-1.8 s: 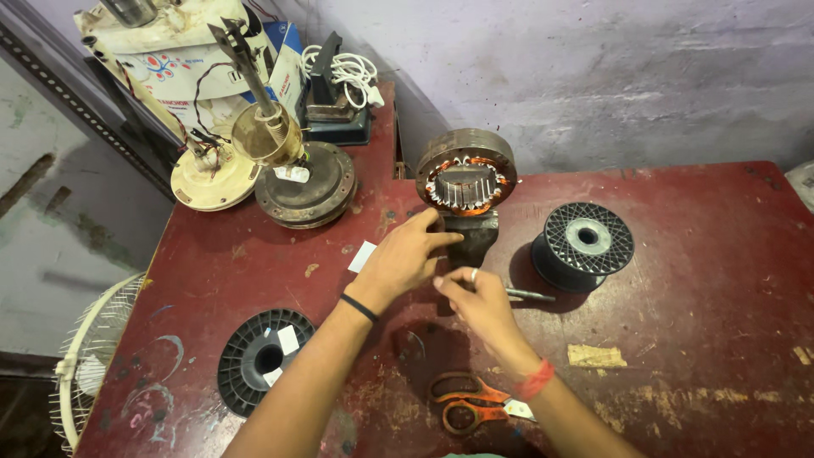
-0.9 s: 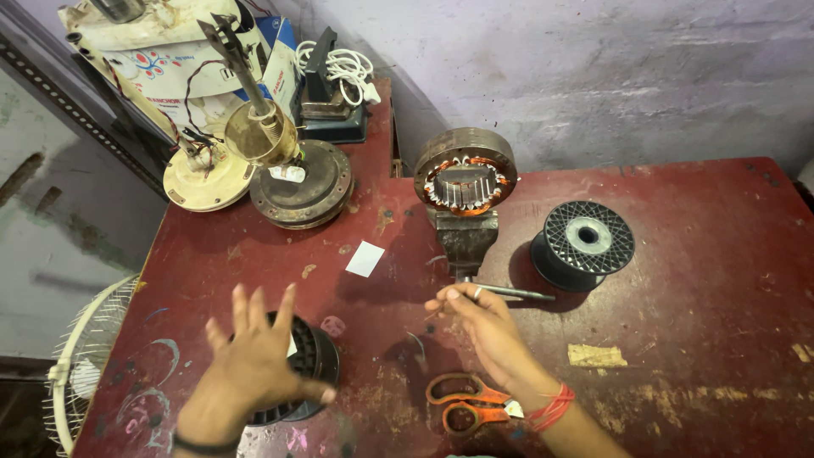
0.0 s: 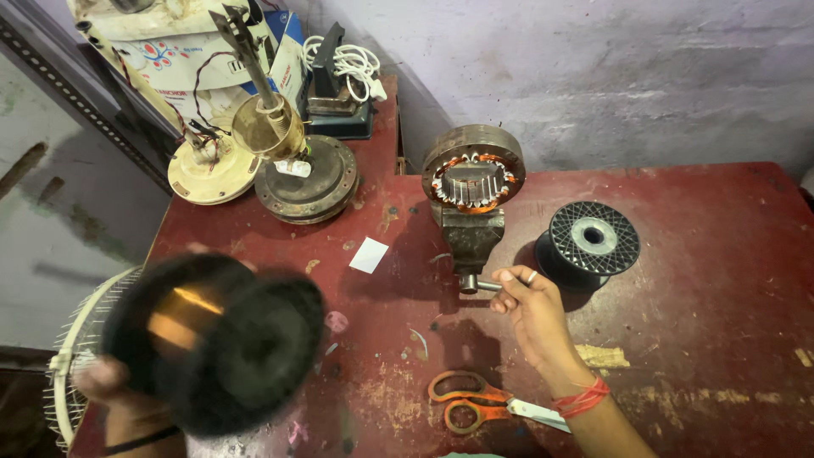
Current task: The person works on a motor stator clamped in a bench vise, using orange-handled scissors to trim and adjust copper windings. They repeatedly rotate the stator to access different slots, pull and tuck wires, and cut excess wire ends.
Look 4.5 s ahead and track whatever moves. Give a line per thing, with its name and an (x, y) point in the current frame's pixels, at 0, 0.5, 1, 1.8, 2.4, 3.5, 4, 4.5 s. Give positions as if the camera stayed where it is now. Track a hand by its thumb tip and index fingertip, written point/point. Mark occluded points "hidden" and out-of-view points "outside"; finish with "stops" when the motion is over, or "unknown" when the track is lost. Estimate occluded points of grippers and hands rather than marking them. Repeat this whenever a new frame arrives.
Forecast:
black spool of copper wire with white stickers: (210, 341) (289, 347) stops
left hand: (126, 355)/(180, 263) (313, 390)/(267, 281) (450, 260)/(460, 223) (455, 223)/(455, 214) (445, 210)/(436, 212) (413, 188)/(435, 180) (449, 207)/(449, 176) (450, 209)/(450, 184)
right hand: (505, 274)/(497, 279) (517, 287)/(506, 292) (495, 300)/(485, 305) (478, 255)/(472, 267) (466, 185)/(474, 207) (452, 174)/(459, 184) (458, 200)/(464, 198) (455, 206)/(460, 198)

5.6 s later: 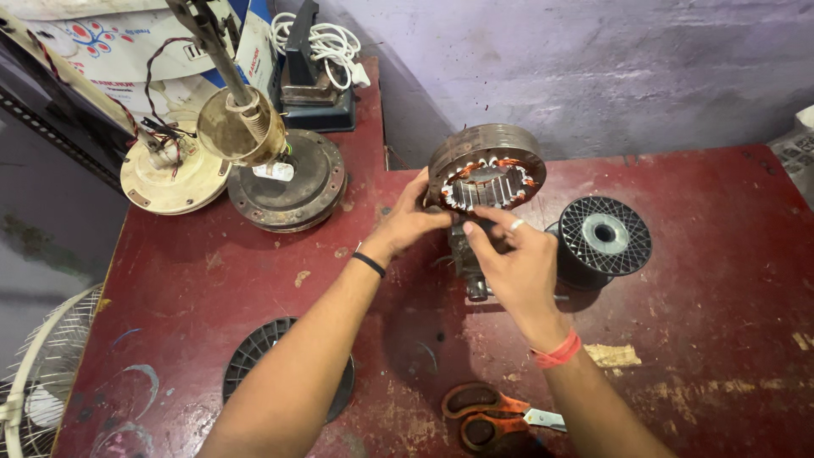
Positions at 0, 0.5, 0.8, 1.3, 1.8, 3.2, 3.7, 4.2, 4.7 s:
left hand: (452, 221)/(455, 170) (448, 215)/(456, 176) (446, 215)/(454, 177) (447, 214)/(454, 177) (461, 213)/(460, 174) (467, 207)/(460, 158) (466, 212)/(461, 161) stops
right hand: (470, 226)/(480, 210) (457, 222)/(464, 202) (457, 225)/(462, 208) (458, 223)/(461, 210) (565, 182)/(561, 180) (487, 144)/(473, 146) (472, 149)/(460, 160) (548, 165)/(548, 164) (566, 425)/(560, 415)

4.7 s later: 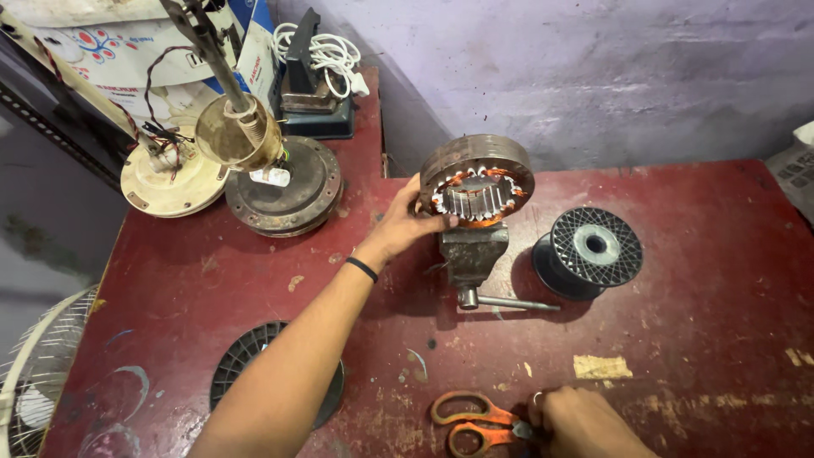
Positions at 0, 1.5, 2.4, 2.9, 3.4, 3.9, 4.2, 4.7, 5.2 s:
orange-handled scissors: (511, 427) (469, 68) (475, 69) (471, 71) (472, 74) (480, 79) (477, 79) (469, 82) (460, 85)
right hand: (550, 435)/(544, 424) (466, 134)/(456, 132) (477, 143)/(459, 132) (477, 145)/(458, 133) (475, 140)/(463, 135) (472, 140)/(465, 139) (471, 141)/(463, 138) (468, 142)/(458, 141) (466, 144)/(451, 134)

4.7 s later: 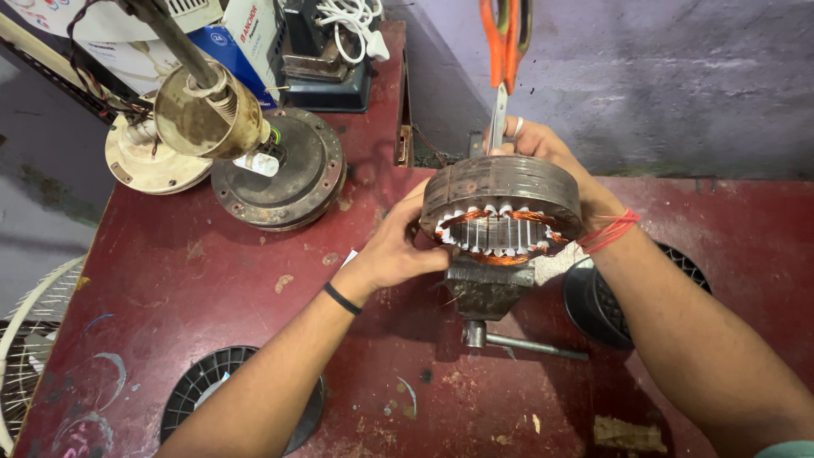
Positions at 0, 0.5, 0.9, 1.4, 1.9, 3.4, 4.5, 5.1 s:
orange-handled scissors: (504, 79) (489, 83) (495, 85) (494, 88) (576, 87) (538, 438) stops
left hand: (452, 258)/(468, 199) (449, 258)/(466, 193) (449, 258)/(469, 200) (447, 260)/(469, 202) (445, 262)/(463, 199) (424, 250)/(432, 191) (465, 282)/(430, 296) (470, 259)/(441, 279)
right hand: (496, 155)/(485, 149) (493, 159)/(476, 139) (487, 159)/(472, 143) (500, 168)/(481, 134) (566, 128)/(567, 127) (425, 318)/(463, 257) (543, 133)/(530, 130) (505, 206)/(463, 195)

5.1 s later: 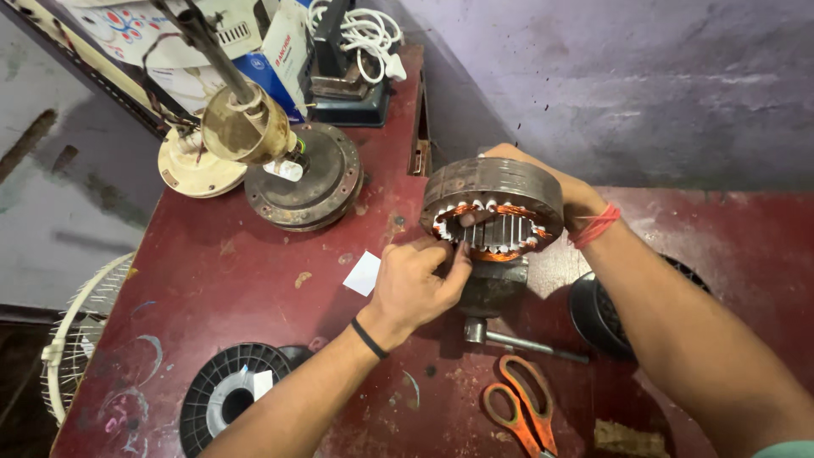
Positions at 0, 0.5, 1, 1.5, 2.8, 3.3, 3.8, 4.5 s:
orange-handled scissors: (534, 433) (534, 433) (534, 433) (534, 433) (674, 410) (630, 371) (587, 341) (580, 344)
left hand: (465, 254)/(439, 271) (459, 249)/(439, 266) (467, 253)/(440, 272) (422, 242)/(412, 246) (435, 261)/(435, 209) (433, 259)/(420, 207) (445, 263)/(434, 201) (452, 268)/(434, 203)
right hand: (496, 207)/(462, 198) (496, 194)/(456, 192) (513, 184)/(464, 170) (581, 154)/(583, 178) (610, 398)/(595, 369) (557, 345)/(568, 322) (532, 318)/(543, 293) (529, 316)/(539, 291)

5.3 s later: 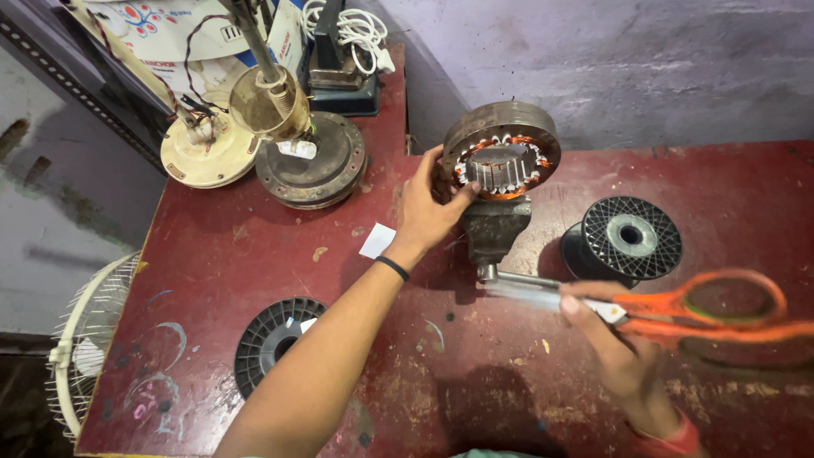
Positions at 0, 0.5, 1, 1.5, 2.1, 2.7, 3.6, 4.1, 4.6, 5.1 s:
orange-handled scissors: (630, 313) (561, 365) (510, 364) stops
left hand: (478, 187)/(453, 150) (467, 192)/(460, 156) (464, 190)/(460, 151) (465, 194)/(462, 155) (470, 196)/(462, 155) (472, 193)/(463, 158) (468, 195)/(466, 154) (469, 193)/(468, 144) (471, 192)/(474, 143) (473, 193)/(476, 160)
right hand: (572, 305)/(568, 288) (551, 395)/(543, 392) (492, 231)/(492, 202) (477, 205)/(480, 191) (498, 209)/(500, 203) (491, 194)/(494, 148) (490, 194)/(500, 151) (491, 192)/(499, 162) (493, 191)/(500, 154) (535, 191)/(559, 140)

